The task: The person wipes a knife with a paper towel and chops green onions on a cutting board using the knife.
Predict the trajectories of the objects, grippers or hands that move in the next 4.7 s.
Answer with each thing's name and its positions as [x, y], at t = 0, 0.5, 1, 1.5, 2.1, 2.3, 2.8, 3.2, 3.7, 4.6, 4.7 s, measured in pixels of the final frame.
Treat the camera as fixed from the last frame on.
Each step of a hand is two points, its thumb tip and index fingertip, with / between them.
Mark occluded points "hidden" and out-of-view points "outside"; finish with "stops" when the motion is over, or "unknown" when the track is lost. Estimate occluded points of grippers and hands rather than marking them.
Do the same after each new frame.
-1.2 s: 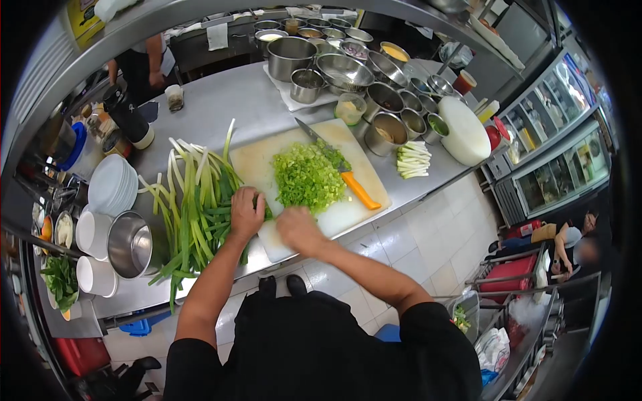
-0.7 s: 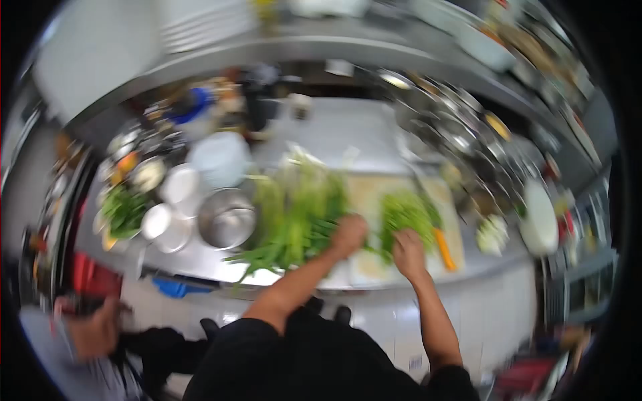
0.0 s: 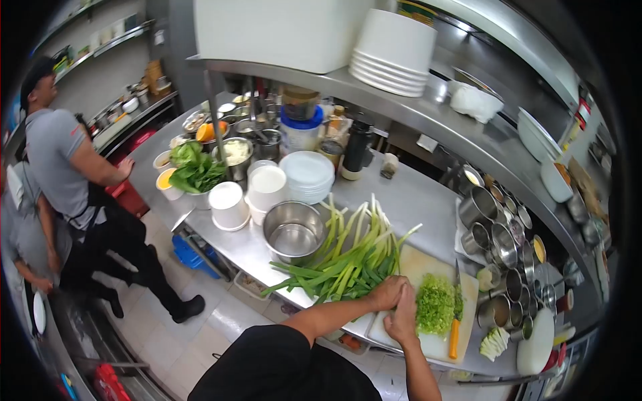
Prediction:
orange-handled chef's knife: [456, 313] [456, 313] [456, 313] [456, 313] [456, 313] [456, 313] [458, 304] [455, 311] [424, 313] [414, 309] [419, 311]
bunch of green onion leaves: [379, 291] [391, 282] [382, 284] [385, 289] [383, 285] [389, 287] stops
left hand: [403, 291]/[407, 283] [400, 274]/[404, 272] [386, 298]/[394, 285] [410, 299]/[416, 286] [401, 300]/[401, 296] [401, 300]/[403, 297] [409, 299]/[411, 297] stops
right hand: [390, 313]/[403, 289] [395, 302]/[408, 286] [397, 302]/[406, 287] [402, 301]/[409, 287] [400, 304]/[414, 286] [415, 311]/[429, 294] [453, 318]/[462, 307] [453, 328]/[463, 317] [425, 325]/[428, 329] [414, 313]/[418, 315] [420, 313]/[425, 315]

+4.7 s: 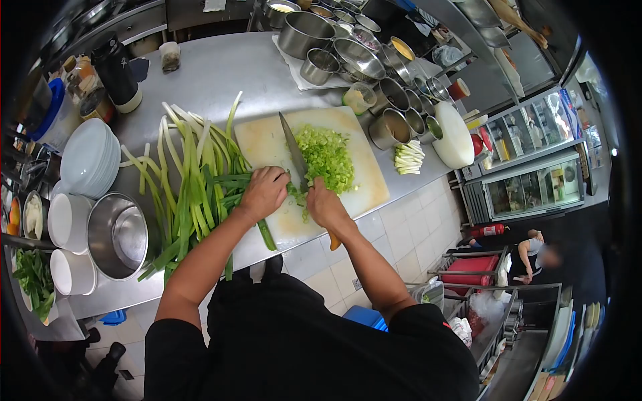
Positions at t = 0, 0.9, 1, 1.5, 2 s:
orange-handled chef's knife: [306, 180] [293, 181] [300, 185] [303, 194] [302, 177]
right hand: [310, 191]/[316, 188] [297, 196]/[302, 193] [303, 191]/[307, 189] [305, 208]/[308, 205] [306, 187]/[311, 183]

